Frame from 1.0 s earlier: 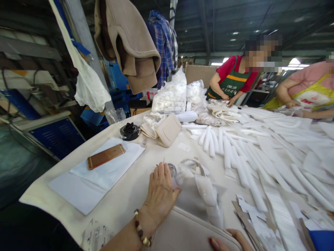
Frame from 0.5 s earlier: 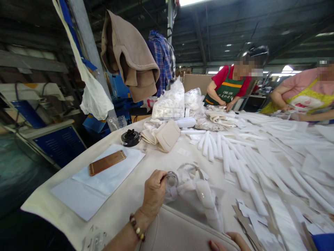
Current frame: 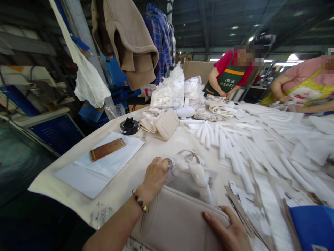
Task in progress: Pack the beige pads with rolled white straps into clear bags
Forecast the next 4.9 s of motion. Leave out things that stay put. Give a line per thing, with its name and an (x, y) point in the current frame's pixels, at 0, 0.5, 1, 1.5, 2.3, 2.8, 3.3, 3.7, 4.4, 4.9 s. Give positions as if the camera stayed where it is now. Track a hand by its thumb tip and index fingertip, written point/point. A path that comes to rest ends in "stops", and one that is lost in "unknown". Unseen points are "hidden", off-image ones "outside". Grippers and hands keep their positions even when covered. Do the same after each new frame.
beige padded bag: hidden (181, 231) (180, 231) (179, 228) (179, 226) (175, 220) (176, 225) (177, 230) (176, 226) (176, 216)
rolled white strap: (169, 165) (171, 165) (172, 164) (172, 160) (170, 157) (173, 165) stops
rolled white strap: (201, 179) (201, 179) (201, 179) (201, 179) (201, 179) (201, 179) (201, 179) (208, 184) (203, 181) (198, 181)
left hand: (161, 164)/(165, 168) (163, 165)/(167, 167) (167, 162)/(168, 165) (168, 157)/(168, 159) (171, 167)/(171, 161) (173, 162)/(169, 159) (188, 170)/(205, 163) (210, 186)/(207, 188) (194, 168)/(198, 168) (161, 188)/(156, 181)

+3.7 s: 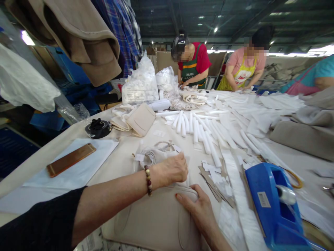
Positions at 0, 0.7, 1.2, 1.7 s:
beige padded bag: (154, 220) (153, 217) (154, 208) (156, 210)
rolled white strap: (182, 169) (174, 168) stops
left hand: (182, 170)/(181, 173) (163, 158)/(168, 157) (134, 186)/(132, 180) (135, 181)/(132, 182)

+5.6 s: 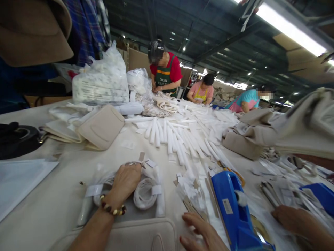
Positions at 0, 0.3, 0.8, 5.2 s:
right hand: (186, 235)/(184, 218) (185, 185)/(183, 203) (179, 193)/(182, 190) (185, 177)/(180, 175)

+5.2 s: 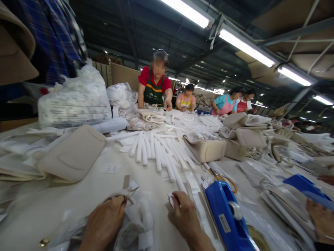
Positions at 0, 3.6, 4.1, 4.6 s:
long white wrapping sheet: (197, 199) (255, 90) (189, 103) (179, 91)
left hand: (120, 202)/(122, 211) (122, 206)/(131, 202) unknown
right hand: (175, 198)/(171, 196) (266, 69)/(274, 61) (175, 94)/(176, 94) (164, 117)/(164, 117)

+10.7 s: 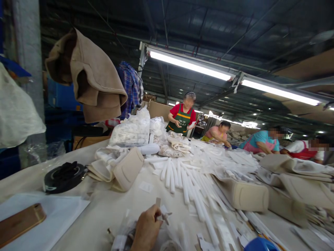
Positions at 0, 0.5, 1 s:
left hand: (156, 224)/(160, 219) (155, 224)/(161, 207) (156, 223)/(160, 203)

